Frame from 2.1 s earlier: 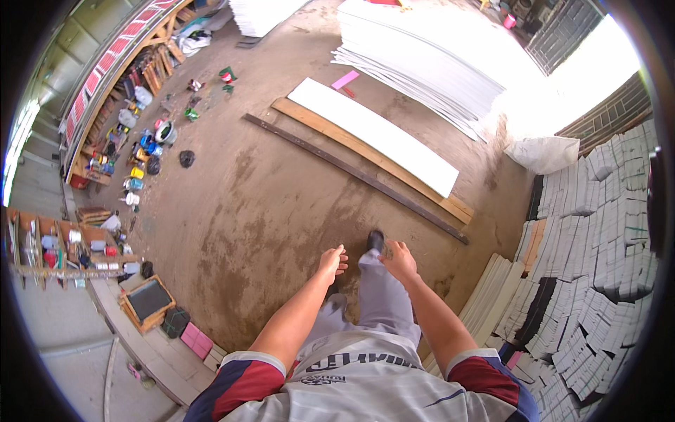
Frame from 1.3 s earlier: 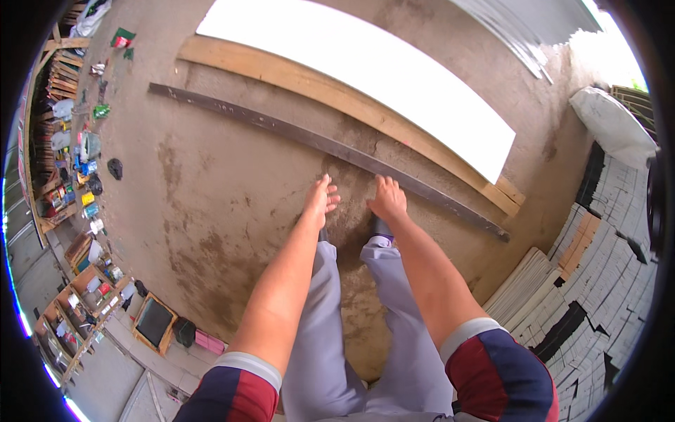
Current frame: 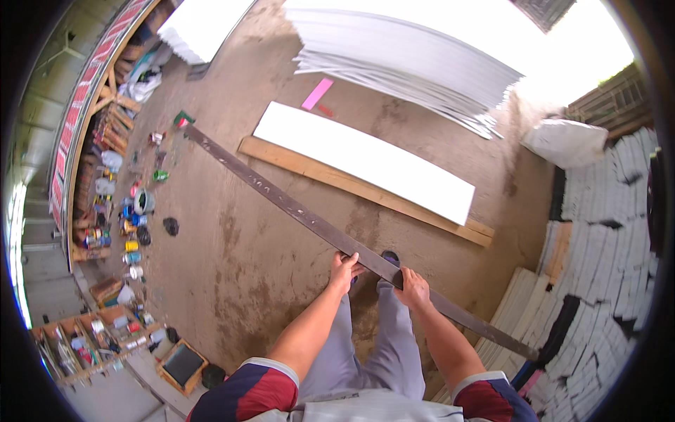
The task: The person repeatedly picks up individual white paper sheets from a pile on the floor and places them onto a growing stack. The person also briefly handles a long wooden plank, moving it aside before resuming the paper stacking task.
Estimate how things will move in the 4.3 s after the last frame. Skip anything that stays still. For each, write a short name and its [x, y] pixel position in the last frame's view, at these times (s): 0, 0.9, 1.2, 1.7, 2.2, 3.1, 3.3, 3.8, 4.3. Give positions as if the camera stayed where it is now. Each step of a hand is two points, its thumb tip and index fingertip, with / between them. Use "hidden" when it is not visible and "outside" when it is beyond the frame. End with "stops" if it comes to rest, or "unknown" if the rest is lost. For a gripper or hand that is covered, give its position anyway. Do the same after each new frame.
long dark brown metal bar: [356, 251] [504, 370] outside outside hidden hidden hidden hidden outside
left hand: [355, 252]/[350, 249] [500, 393]/[507, 378] outside outside unknown
right hand: [395, 289]/[402, 269] [445, 384]/[467, 390] outside outside outside outside outside outside outside

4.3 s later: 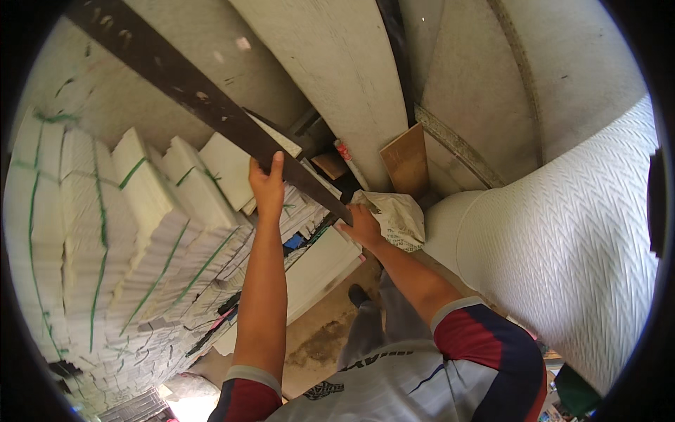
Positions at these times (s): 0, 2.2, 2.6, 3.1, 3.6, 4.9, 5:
long dark brown metal bar: [287, 167] [312, 53] [342, 26] [353, 42] [353, 48] hidden hidden
white sack with green print: [394, 219] [393, 224] [395, 222] [396, 223] [383, 252] hidden hidden
left hand: [278, 152]/[268, 145] [332, 79]/[322, 77] [359, 69]/[339, 78] [368, 124]/[349, 123] [307, 278]/[303, 276] outside outside
right hand: [341, 229]/[348, 207] [402, 201]/[409, 193] [399, 197]/[406, 189] [376, 188]/[383, 179] [311, 269]/[308, 254] outside outside

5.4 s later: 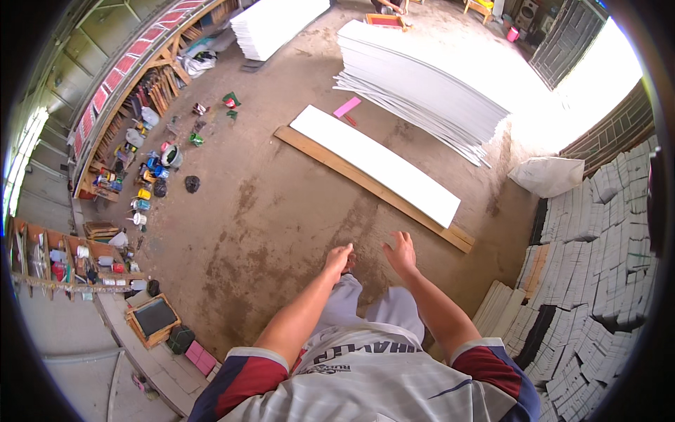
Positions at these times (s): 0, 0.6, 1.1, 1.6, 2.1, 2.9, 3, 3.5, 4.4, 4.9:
long white sheet: [380, 161] [380, 161] [380, 161] [370, 164] [370, 141] [395, 70] [401, 59] [421, 32] [419, 55] [420, 53]
left hand: [350, 244]/[352, 252] [349, 178]/[350, 187] [344, 165]/[341, 178] [348, 168]/[347, 178] [354, 148]/[347, 151] [344, 66]/[357, 63] [351, 53]/[365, 51] [387, 28]/[396, 27] [390, 67]/[396, 58] [390, 65]/[394, 57]
right hand: [383, 244]/[391, 234] [371, 182]/[379, 174] [366, 181]/[374, 170] [368, 192]/[374, 177] [386, 172]/[385, 160] [439, 104]/[433, 95] [445, 91]/[439, 82] [463, 65]/[457, 55] [456, 89]/[451, 82] [444, 87]/[449, 79]

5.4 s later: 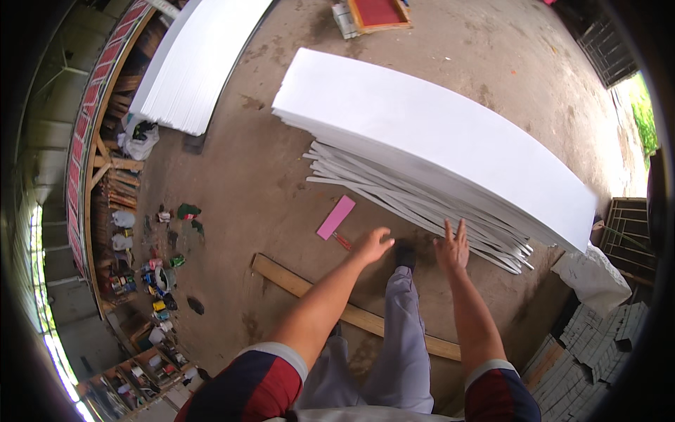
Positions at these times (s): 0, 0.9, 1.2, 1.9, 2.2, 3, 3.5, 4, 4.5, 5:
long wooden plank: [361, 319] [361, 319] [361, 319] [338, 355] [354, 387] outside hidden hidden hidden hidden
left hand: [391, 240]/[385, 230] [317, 321]/[322, 322] [321, 307]/[325, 308] [308, 347]/[309, 337] [360, 405]/[360, 389] unknown
right hand: [436, 242]/[447, 218] [346, 341]/[350, 317] [357, 318]/[349, 300] [362, 367]/[351, 350] [380, 404]/[397, 401] outside unknown

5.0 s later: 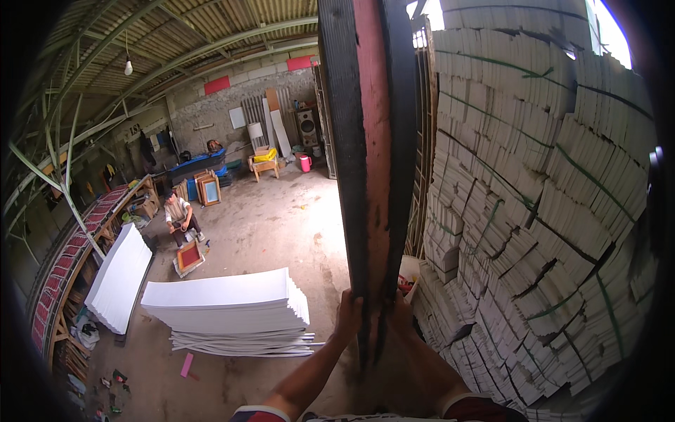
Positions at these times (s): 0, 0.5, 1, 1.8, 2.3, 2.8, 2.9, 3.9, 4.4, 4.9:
long wooden plank: [377, 216] [381, 229] [454, 308] hidden hidden hidden hidden hidden hidden hidden
left hand: [357, 298]/[352, 290] [365, 304]/[360, 299] [397, 369]/[397, 352] unknown
right hand: [385, 300]/[391, 291] [388, 299]/[399, 287] [382, 377]/[402, 369] unknown

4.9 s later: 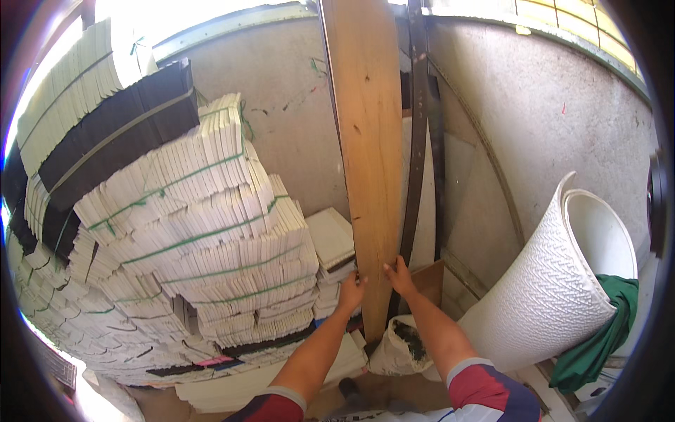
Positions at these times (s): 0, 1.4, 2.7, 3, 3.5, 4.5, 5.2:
long wooden plank: [374, 185] [383, 197] hidden hidden hidden hidden hidden
left hand: [367, 278]/[358, 269] [394, 263]/[378, 254] outside outside unknown
right hand: [386, 263]/[392, 258] [386, 237]/[398, 230] outside outside unknown

